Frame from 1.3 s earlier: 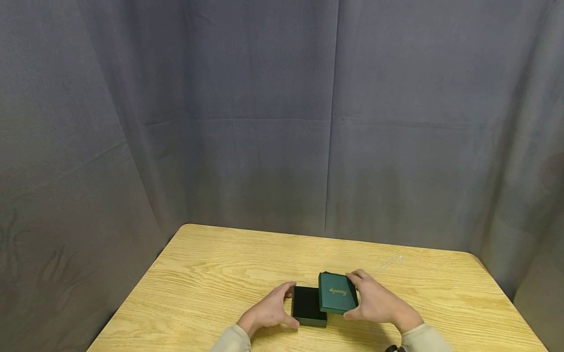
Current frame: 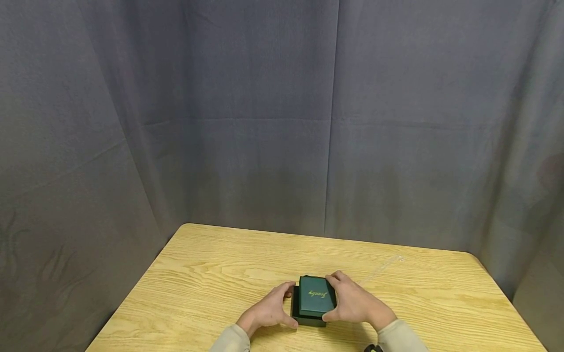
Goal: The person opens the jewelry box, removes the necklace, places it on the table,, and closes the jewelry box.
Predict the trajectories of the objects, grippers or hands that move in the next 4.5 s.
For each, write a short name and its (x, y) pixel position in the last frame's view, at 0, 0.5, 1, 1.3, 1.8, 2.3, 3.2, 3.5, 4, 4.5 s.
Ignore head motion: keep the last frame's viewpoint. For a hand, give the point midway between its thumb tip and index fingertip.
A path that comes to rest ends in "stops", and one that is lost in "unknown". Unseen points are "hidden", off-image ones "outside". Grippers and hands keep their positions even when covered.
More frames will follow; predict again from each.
green jewelry box lid with gold lettering: (317, 295) (312, 298) (309, 299) stops
right hand: (321, 288) (316, 292) (313, 293) (313, 293) stops

